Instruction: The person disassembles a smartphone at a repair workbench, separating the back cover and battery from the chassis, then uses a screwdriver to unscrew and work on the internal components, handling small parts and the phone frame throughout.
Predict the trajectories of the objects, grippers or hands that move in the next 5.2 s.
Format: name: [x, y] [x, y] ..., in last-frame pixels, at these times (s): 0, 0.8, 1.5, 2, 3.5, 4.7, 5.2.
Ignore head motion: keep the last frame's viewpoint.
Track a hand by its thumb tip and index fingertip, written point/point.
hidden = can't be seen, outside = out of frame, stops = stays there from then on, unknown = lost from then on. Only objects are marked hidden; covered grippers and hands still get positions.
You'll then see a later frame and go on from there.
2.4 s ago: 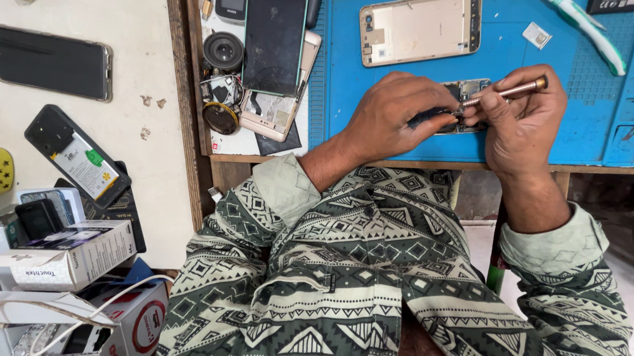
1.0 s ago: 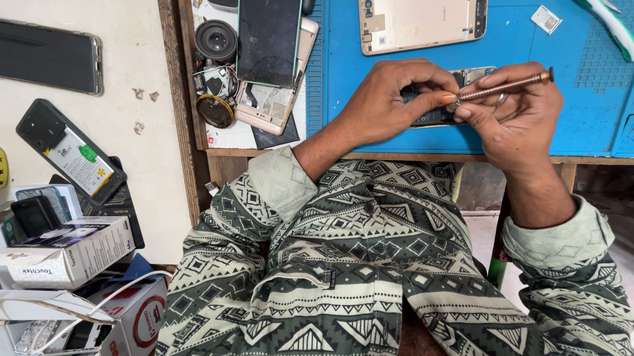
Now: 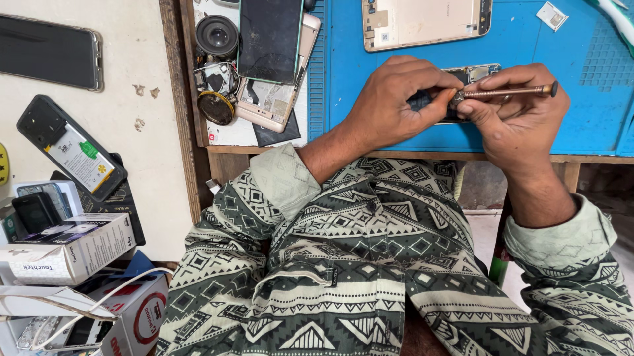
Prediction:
copper precision screwdriver: [508, 92] [498, 104] [510, 101] [517, 94] [499, 117] [525, 108] [536, 97]
small metal bracket: [457, 100] [454, 101] [458, 99] [463, 95] [462, 97] [477, 96] [489, 83]
left hand: [453, 99]/[456, 88] [448, 104]/[452, 89] [456, 94]/[459, 85] [457, 94]/[461, 76] [454, 100]/[456, 90] [451, 96]/[456, 80] [431, 70]/[445, 49]
right hand: [467, 99]/[492, 83] [452, 107]/[481, 94] [464, 100]/[488, 89] [471, 97]/[493, 82] [453, 105]/[483, 96] [483, 102]/[513, 90] [500, 88]/[523, 78]

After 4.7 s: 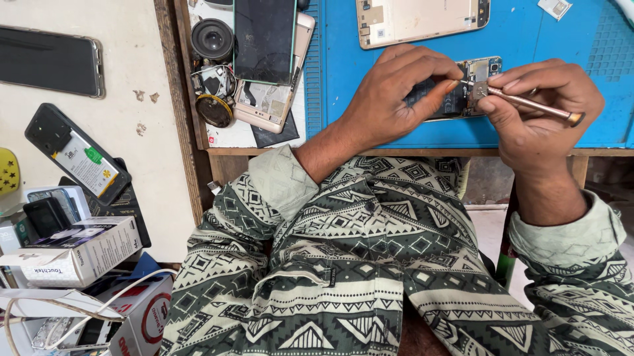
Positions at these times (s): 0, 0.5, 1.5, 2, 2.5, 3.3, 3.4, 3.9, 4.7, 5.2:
copper precision screwdriver: [528, 103] [540, 91] [546, 78] [540, 77] [547, 78] [527, 86] [525, 86] [524, 89] [519, 90] [574, 64]
small metal bracket: [478, 92] [491, 78] [490, 82] [487, 85] [489, 88] [475, 93] [474, 93] [472, 96] [468, 91] [519, 71]
left hand: [452, 92]/[456, 76] [431, 67]/[445, 45] [442, 89]/[450, 69] [442, 88]/[450, 75] [450, 96]/[456, 74] [455, 102]/[455, 89] [453, 103]/[453, 90] [454, 100]/[448, 91] [453, 97]/[449, 86] [455, 118]/[475, 57]
right hand: [485, 98]/[515, 85] [502, 83]/[526, 73] [508, 77]/[530, 66] [501, 79]/[524, 68] [509, 79]/[533, 67] [491, 87]/[516, 77] [490, 88]/[514, 77] [490, 86]/[511, 79] [478, 86]/[505, 78] [538, 72]/[565, 54]

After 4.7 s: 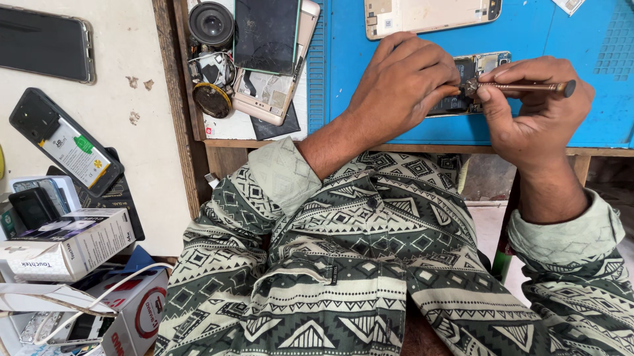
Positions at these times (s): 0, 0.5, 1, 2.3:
copper precision screwdriver: [522, 88] [577, 63] [603, 46] [579, 45]
small metal bracket: [471, 88] [522, 69] [545, 61] [522, 64]
left hand: [455, 94]/[452, 83] [456, 116]/[479, 54] [436, 126]/[459, 72] [418, 136]/[443, 58]
right hand: [481, 84]/[508, 76] [541, 70]/[569, 53] [560, 57]/[584, 51] [530, 68]/outside

